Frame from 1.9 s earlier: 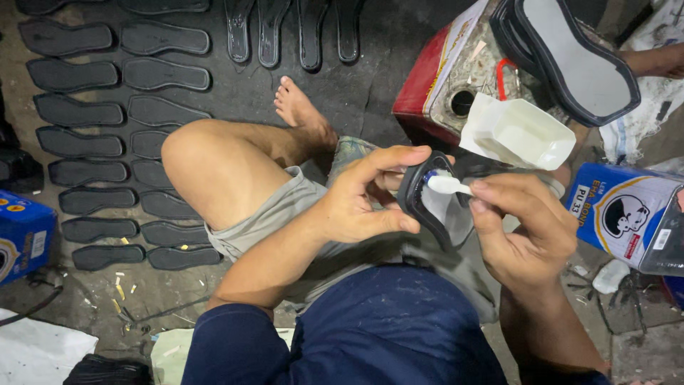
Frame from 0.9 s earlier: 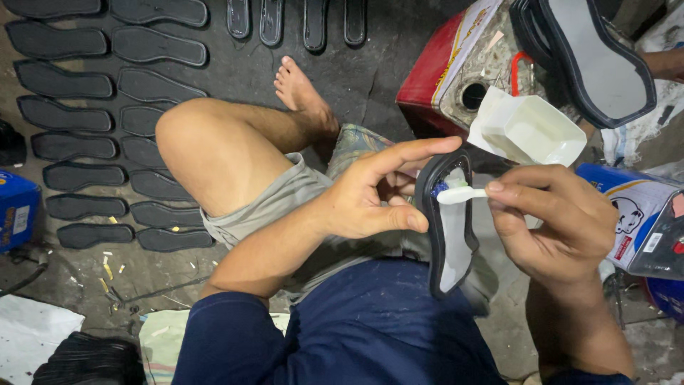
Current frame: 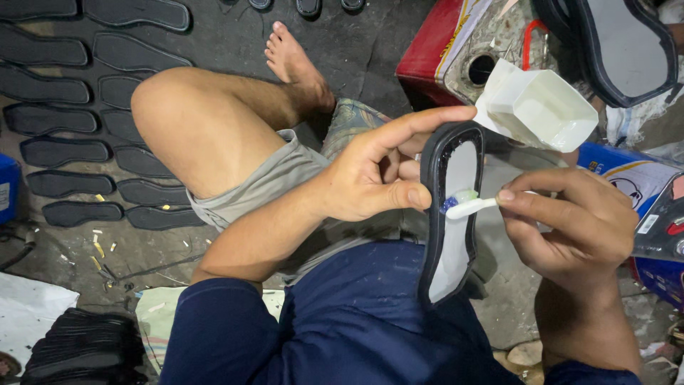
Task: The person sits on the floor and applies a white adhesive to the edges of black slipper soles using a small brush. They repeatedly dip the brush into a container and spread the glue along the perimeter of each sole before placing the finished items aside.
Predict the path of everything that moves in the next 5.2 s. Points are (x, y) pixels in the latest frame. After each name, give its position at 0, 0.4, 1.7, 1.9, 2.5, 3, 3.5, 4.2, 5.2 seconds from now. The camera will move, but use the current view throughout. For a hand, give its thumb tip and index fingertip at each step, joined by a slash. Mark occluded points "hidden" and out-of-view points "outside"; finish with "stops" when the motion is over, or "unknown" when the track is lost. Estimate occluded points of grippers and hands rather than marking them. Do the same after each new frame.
black slipper sole with grey inset: (452, 212) (429, 199) (456, 148) (454, 148) (456, 145) (448, 140) (446, 135) (453, 89) (475, 106)
white and blue toothbrush: (498, 201) (604, 127) (534, 138) (539, 115) (507, 139) (474, 162) (459, 182) (606, 124) (485, 155)
left hand: (424, 202)/(455, 117) (436, 132)/(458, 117) (437, 112)/(478, 124) (433, 119)/(472, 101) (437, 119)/(471, 94) (424, 119)/(455, 91) (422, 119)/(447, 89) (411, 76)/(468, 83) (430, 113)/(465, 88)
right hand: (503, 204)/(510, 195) (606, 143)/(608, 131) (529, 145)/(538, 132) (538, 123)/(547, 109) (507, 145)/(512, 136) (478, 166)/(481, 158) (461, 184)/(463, 177) (605, 124)/(601, 114) (486, 159)/(490, 149)

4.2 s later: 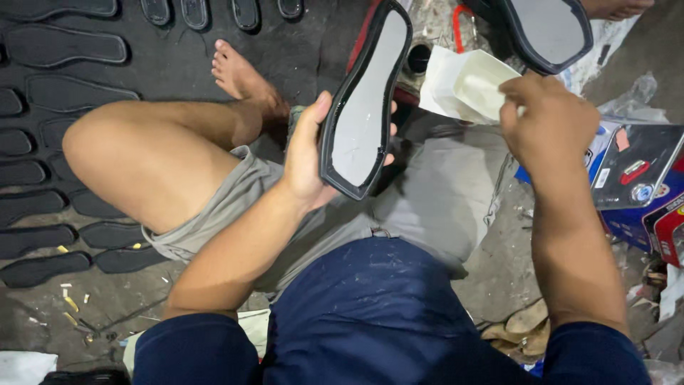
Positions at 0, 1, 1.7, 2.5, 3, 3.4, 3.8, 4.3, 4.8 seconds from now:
black slipper sole with grey inset: (366, 98) (384, 113) (376, 118) (379, 139) (382, 141) (408, 158) (387, 117) (354, 143) (359, 151)
white and blue toothbrush: (515, 101) (409, 154) (392, 182) (393, 184) (420, 196) (547, 149) (540, 146) (436, 147) (386, 148)
left hand: (321, 94)/(379, 89) (341, 129)/(374, 96) (335, 126)/(370, 96) (340, 127)/(382, 106) (341, 118)/(389, 103) (344, 103)/(416, 143) (240, 104)/(324, 57) (276, 139)/(311, 75) (297, 159)/(327, 89)
right hand: (514, 101)/(508, 92) (411, 158)/(411, 148) (398, 185)/(393, 178) (401, 184)/(395, 179) (429, 199)/(423, 189) (492, 174)/(552, 74) (457, 165)/(526, 95) (435, 159)/(446, 145) (392, 152)/(388, 143)

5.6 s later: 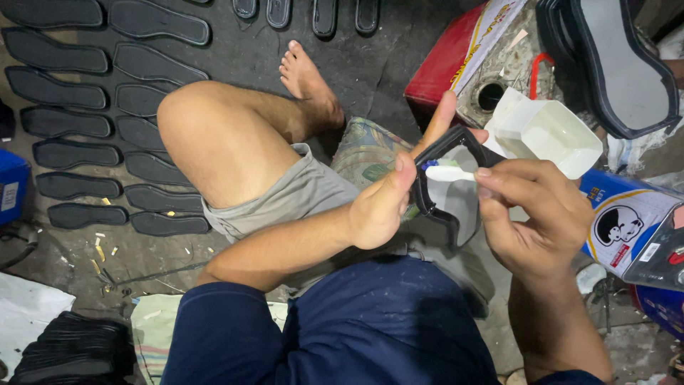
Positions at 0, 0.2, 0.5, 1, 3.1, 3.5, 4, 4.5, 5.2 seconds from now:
black slipper sole with grey inset: (451, 186) (450, 190) (447, 188) (433, 168) outside outside hidden hidden hidden
black slipper sole with grey inset: (626, 62) (626, 62) (626, 62) (626, 62) (626, 62) (654, 112) (622, 108) (462, 154) (484, 215)
white and blue toothbrush: (478, 176) (474, 177) (472, 187) (534, 240) hidden (535, 254) (566, 206) (566, 212) (561, 184)
left hand: (400, 157)/(445, 107) (400, 152)/(447, 108) (389, 141)/(440, 100) (346, 78)/(436, 78) outside (555, 109)/(624, 82) (543, 136)/(576, 60) (423, 91)/(479, 121) (448, 192)/(493, 155)
right hand: (487, 184)/(486, 173) (484, 187)/(482, 172) (486, 198)/(483, 186) (525, 247)/(475, 199) (626, 187)/(646, 195) (527, 255)/(545, 260) (563, 219)/(571, 208) (569, 222)/(571, 209) (548, 194)/(567, 184)

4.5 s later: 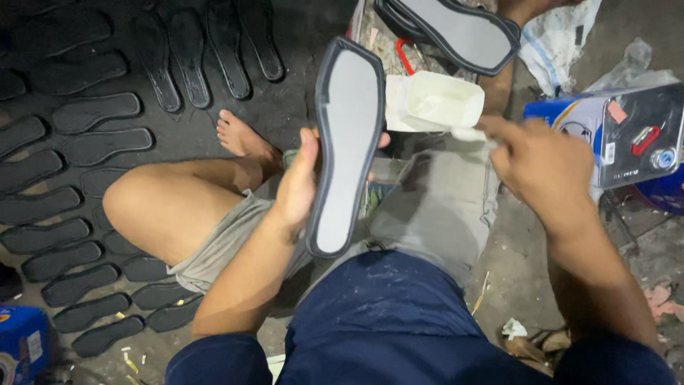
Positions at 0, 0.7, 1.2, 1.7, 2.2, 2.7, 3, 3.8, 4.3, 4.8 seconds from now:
black slipper sole with grey inset: (347, 148) (390, 171) (379, 173) (373, 170) (369, 168) (373, 170) (372, 168) (346, 163) (334, 152) (329, 144)
white and blue toothbrush: (489, 137) (453, 122) (438, 138) (431, 145) (434, 142) (440, 128) (430, 141) (418, 167) (411, 183) (410, 202)
left hand: (309, 128)/(368, 121) (369, 178)/(395, 135) (370, 177)/(393, 137) (366, 176)/(391, 136) (364, 178)/(388, 133) (367, 179)/(390, 135) (364, 178)/(387, 137) (353, 176)/(372, 138) (344, 171)/(357, 129) (335, 164)/(346, 123)
right hand: (497, 142)/(492, 132) (452, 134)/(455, 120) (442, 142)/(443, 133) (439, 149)/(436, 138) (447, 144)/(444, 133) (449, 133)/(447, 121) (439, 143)/(437, 133) (427, 170)/(421, 157) (414, 185)/(412, 176) (422, 204)/(413, 197)

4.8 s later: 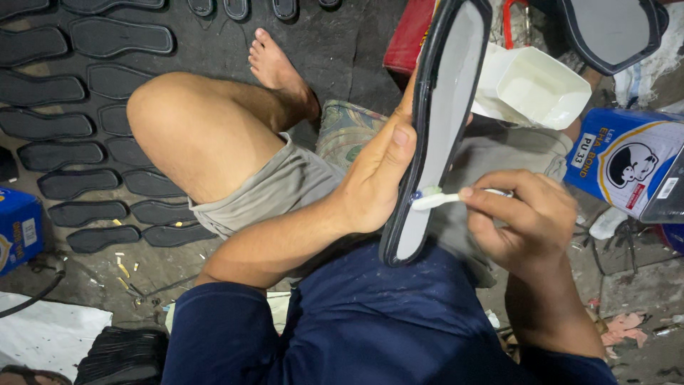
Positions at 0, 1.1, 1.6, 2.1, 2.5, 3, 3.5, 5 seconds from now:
black slipper sole with grey inset: (438, 123) (470, 58) (466, 65) (448, 65) (436, 66) (429, 72) (431, 89) (481, 91)
white and blue toothbrush: (462, 197) (537, 156) (494, 131) (469, 156) (457, 167) (453, 169) (447, 168) (664, 95)
left hand: (404, 133)/(427, 77) (413, 102)/(449, 65) (420, 116)/(451, 76) (410, 111)/(437, 72) (404, 101)/(429, 65) (400, 103)/(429, 72) (401, 106)/(434, 79) (359, 88)/(439, 49)
right hand: (473, 202)/(470, 194) (538, 159)/(541, 143) (495, 134)/(502, 122) (474, 157)/(477, 147) (460, 166)/(461, 159) (462, 165)/(461, 159) (452, 167)/(452, 159) (588, 104)/(596, 54)

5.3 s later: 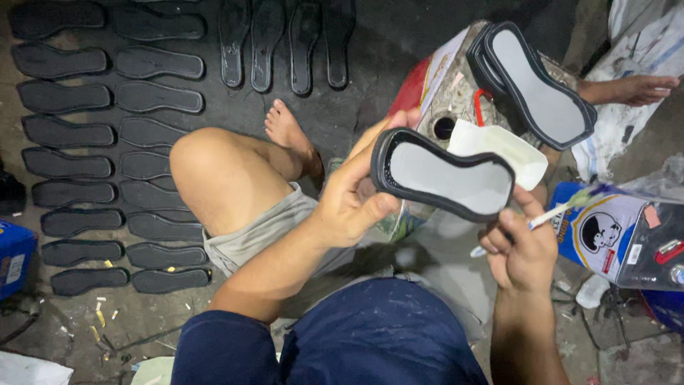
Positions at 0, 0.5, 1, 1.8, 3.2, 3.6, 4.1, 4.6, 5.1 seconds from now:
black slipper sole with grey inset: (444, 175) (445, 211) (438, 225) (426, 237) (412, 197) (418, 205) (420, 206) (416, 202) (415, 191)
white and blue toothbrush: (545, 217) (493, 212) (474, 208) (462, 205) (527, 221) (476, 190) (469, 190) (450, 206) (437, 219)
left hand: (403, 202)/(389, 112) (412, 230)/(431, 161) (412, 233)/(431, 166) (401, 220)/(425, 160) (397, 160)/(425, 149) (403, 180)/(431, 164) (404, 179)/(432, 161) (397, 179)/(423, 160) (393, 173)/(416, 155)
right hand: (506, 216)/(509, 187) (499, 220)/(508, 209) (475, 209)/(480, 197) (466, 206)/(468, 196) (526, 224)/(527, 212) (476, 196)/(480, 186) (470, 194)/(473, 187) (450, 208)/(454, 200) (436, 218)/(441, 212)

